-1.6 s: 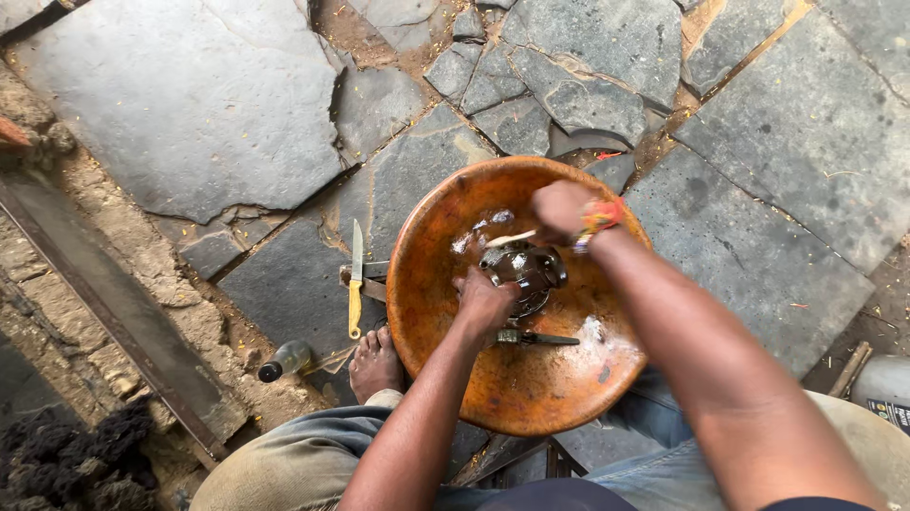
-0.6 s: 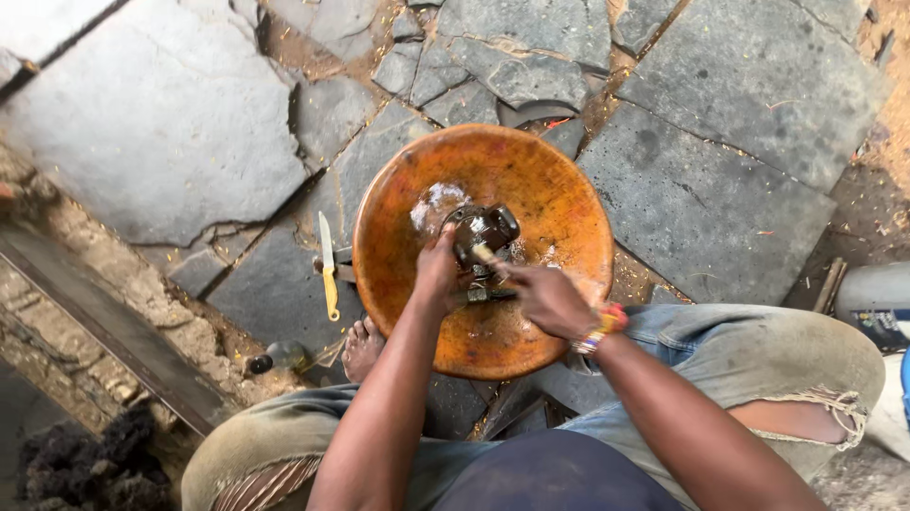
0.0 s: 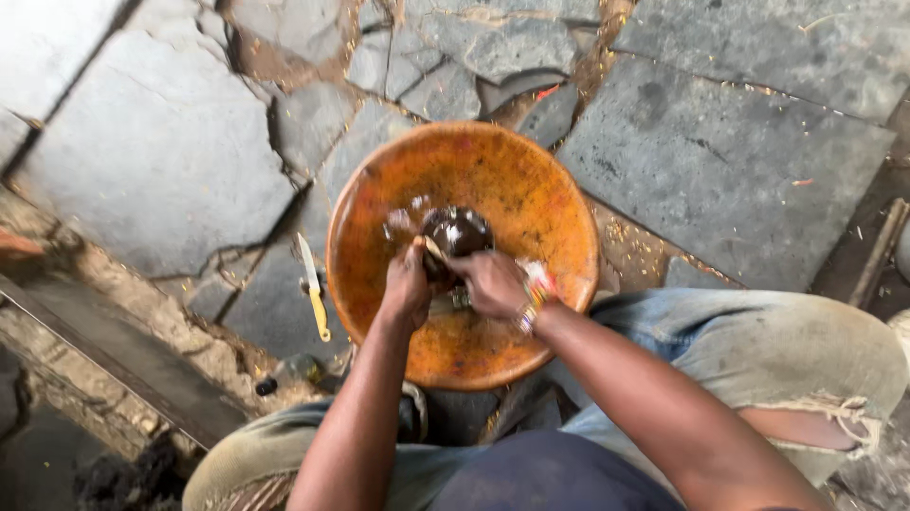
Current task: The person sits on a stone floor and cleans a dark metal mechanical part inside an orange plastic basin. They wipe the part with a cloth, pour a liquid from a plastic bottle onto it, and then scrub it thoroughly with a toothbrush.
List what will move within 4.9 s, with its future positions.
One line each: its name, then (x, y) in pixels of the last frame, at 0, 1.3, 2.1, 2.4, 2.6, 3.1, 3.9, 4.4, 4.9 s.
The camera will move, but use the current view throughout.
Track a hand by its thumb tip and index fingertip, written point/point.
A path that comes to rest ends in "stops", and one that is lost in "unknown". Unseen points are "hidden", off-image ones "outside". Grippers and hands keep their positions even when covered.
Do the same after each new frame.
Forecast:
dark metal mechanical part: (455, 236) (427, 263) (431, 266) (423, 257) (418, 272) (421, 269) (422, 250) (413, 251) (415, 237)
cream toothbrush: (441, 255) (454, 243) (459, 254) (441, 271) (475, 277) (502, 245) (470, 274) (450, 292) (437, 273)
left hand: (415, 246)/(434, 249) (418, 250)/(426, 248) (432, 256)/(436, 254) (432, 266)/(425, 263) (426, 277)/(424, 274) (430, 266)/(448, 266) (408, 254)/(420, 268) (399, 256)/(405, 268) (434, 263)/(437, 266)
right hand: (470, 276)/(448, 261) (479, 265)/(459, 242) (482, 272)/(463, 248) (468, 291)/(447, 277) (491, 301)/(480, 277) (519, 267)/(506, 243) (481, 306)/(463, 282) (482, 313)/(459, 292) (468, 287)/(471, 272)

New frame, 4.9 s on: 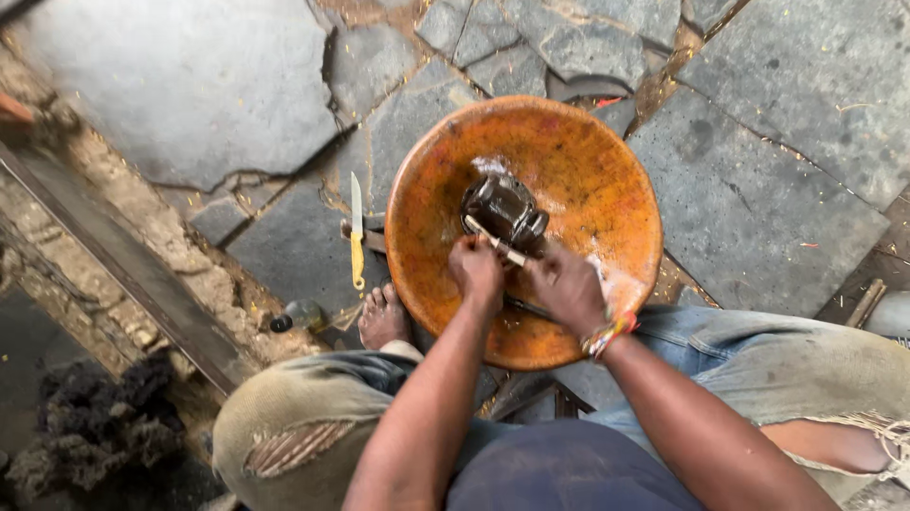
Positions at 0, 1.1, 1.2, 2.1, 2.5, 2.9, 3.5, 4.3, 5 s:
dark metal mechanical part: (503, 212) (503, 212) (503, 212) (513, 195) (514, 207) (509, 204) (507, 218) (512, 234) (503, 212)
cream toothbrush: (500, 247) (521, 234) (514, 233) (518, 224) (504, 247) (510, 229) (493, 252) (519, 188) (506, 247)
left hand: (488, 238)/(488, 243) (513, 247)/(509, 245) (510, 244)/(508, 242) (469, 201)/(476, 203) (484, 203)/(479, 208) (479, 215)/(465, 223) (458, 215)/(469, 231) (481, 224)/(482, 227) (478, 204)/(453, 221)
right hand: (531, 267)/(533, 253) (517, 282)/(521, 248) (518, 273)/(523, 240) (530, 257)/(515, 220) (515, 263)/(499, 230) (526, 259)/(505, 233) (516, 278)/(501, 257) (499, 218)/(505, 162) (529, 274)/(511, 247)

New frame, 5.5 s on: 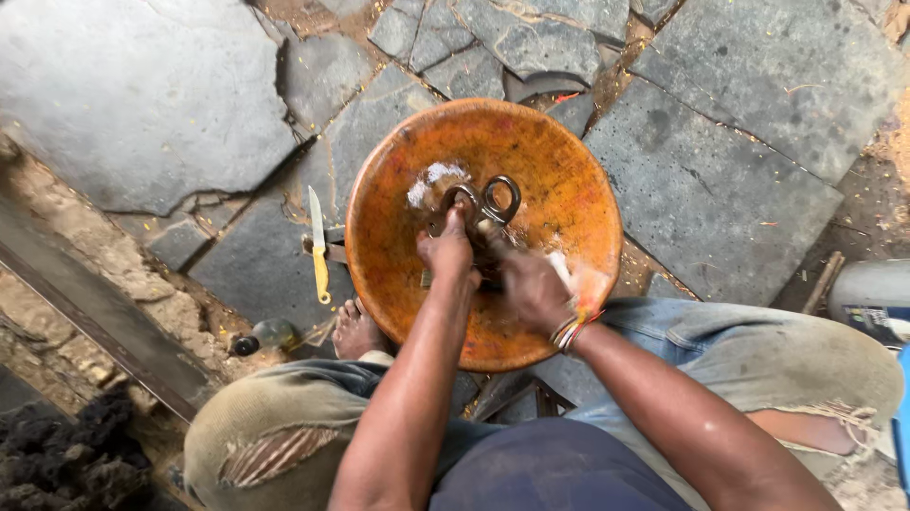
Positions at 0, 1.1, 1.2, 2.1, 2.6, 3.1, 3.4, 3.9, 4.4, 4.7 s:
cream toothbrush: (493, 238) (508, 223) (486, 263) (504, 222) (506, 242) (497, 226) (494, 229) (486, 235) (482, 246) (471, 254)
left hand: (450, 208)/(423, 229) (462, 207)/(426, 231) (455, 209)/(428, 230) (454, 207)/(428, 229) (456, 216)/(418, 230) (454, 210)/(421, 228) (448, 214)/(421, 228) (445, 210)/(425, 224) (439, 207)/(433, 223) (439, 203)/(440, 214)
right hand: (513, 265)/(502, 249) (517, 253)/(506, 240) (494, 262)/(487, 246) (525, 260)/(502, 229) (526, 273)/(503, 238) (519, 256)/(494, 222) (511, 257)/(498, 239) (492, 260)/(483, 231) (499, 273)/(490, 257) (476, 282)/(468, 251)

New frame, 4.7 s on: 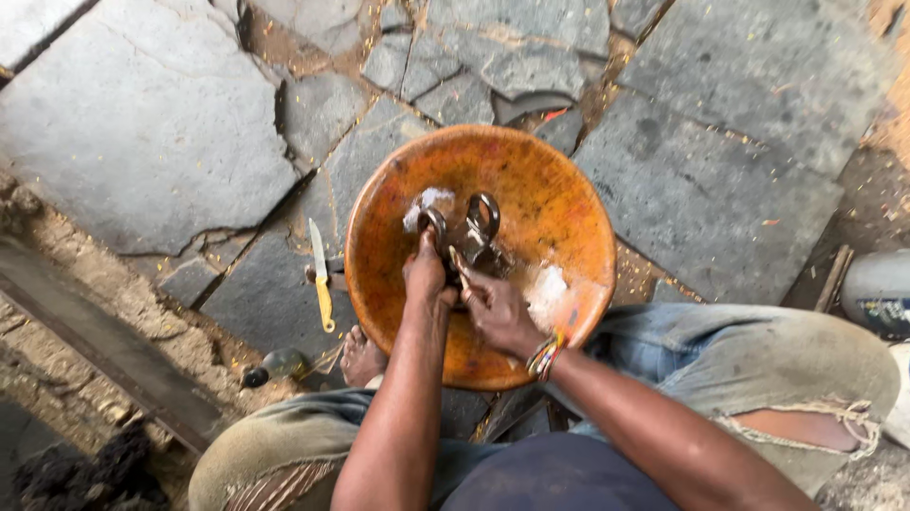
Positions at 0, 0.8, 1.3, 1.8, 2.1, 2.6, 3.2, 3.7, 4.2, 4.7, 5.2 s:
cream toothbrush: (462, 273) (489, 254) (477, 265) hidden hidden hidden hidden hidden hidden (470, 271) hidden
left hand: (429, 226)/(432, 236) (459, 223)/(412, 232) (475, 220)/(415, 219) (471, 231)/(406, 230) (467, 233)/(410, 232) (465, 233)/(409, 230) (463, 235)/(402, 236) (463, 221)/(428, 217) (462, 220)/(428, 212) (462, 220)/(432, 214) (459, 221)/(436, 215)
right hand: (468, 300)/(459, 270) (503, 275)/(487, 253) (491, 284)/(475, 267) (497, 283)/(492, 282) (500, 279)/(503, 291) (499, 284)/(486, 266) (507, 272)/(496, 254) (491, 269)/(489, 268) (472, 279)/(476, 283) (490, 284)/(468, 264) (480, 287)/(469, 274)

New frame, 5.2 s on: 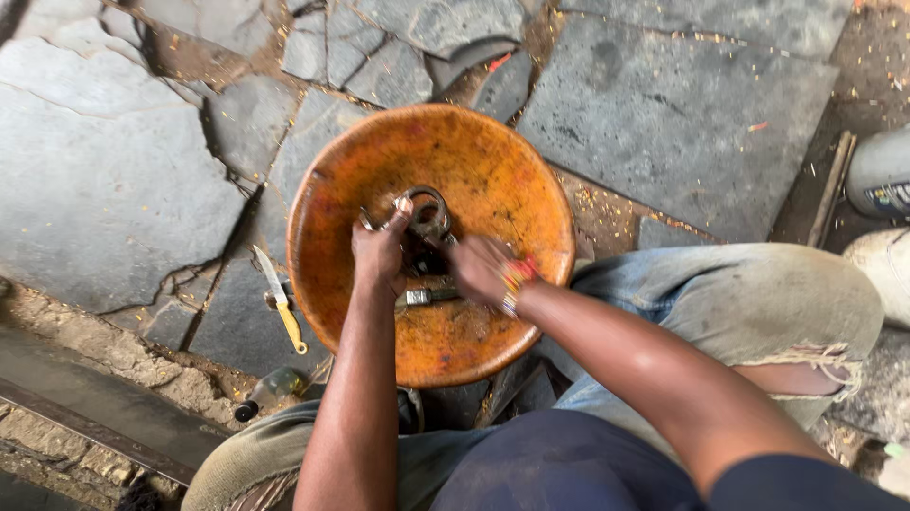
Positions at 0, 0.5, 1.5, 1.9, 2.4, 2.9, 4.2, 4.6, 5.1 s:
left hand: (407, 207)/(387, 205) (411, 211)/(389, 206) (414, 213)/(383, 209) (382, 198)/(380, 210) (385, 205)/(379, 214) (380, 201)/(385, 212) stops
right hand: (462, 261)/(449, 249) (457, 268)/(452, 267) (486, 269)/(478, 266) (460, 257)/(467, 264) (460, 264)/(457, 266) (457, 252)/(459, 261) (472, 258)/(451, 246) (458, 259)/(445, 245) (442, 248)/(430, 237)

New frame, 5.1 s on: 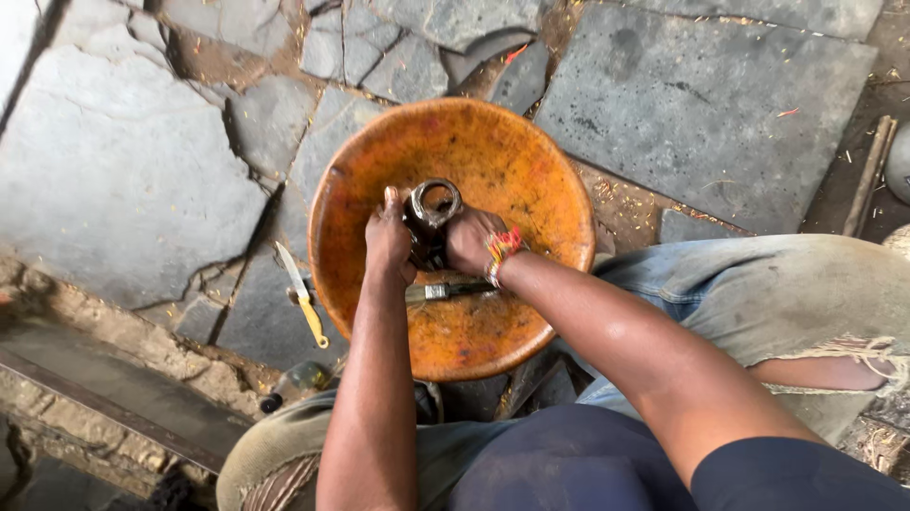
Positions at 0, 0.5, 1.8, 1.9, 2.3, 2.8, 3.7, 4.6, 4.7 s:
left hand: (389, 191)/(398, 200) (394, 192)/(398, 207) (391, 188)/(411, 201) (394, 193)/(412, 206) (389, 189)/(410, 200) (389, 184)/(407, 202) (390, 190)/(396, 203) (395, 202)/(405, 220) (388, 206)/(405, 221)
right hand: (455, 240)/(443, 230) (483, 262)/(475, 262) (480, 229)/(488, 239) (467, 248)/(478, 259) (470, 234)/(476, 248) (475, 251)/(465, 247) (481, 264)/(464, 248) (498, 266)/(468, 233) (490, 264)/(464, 236)

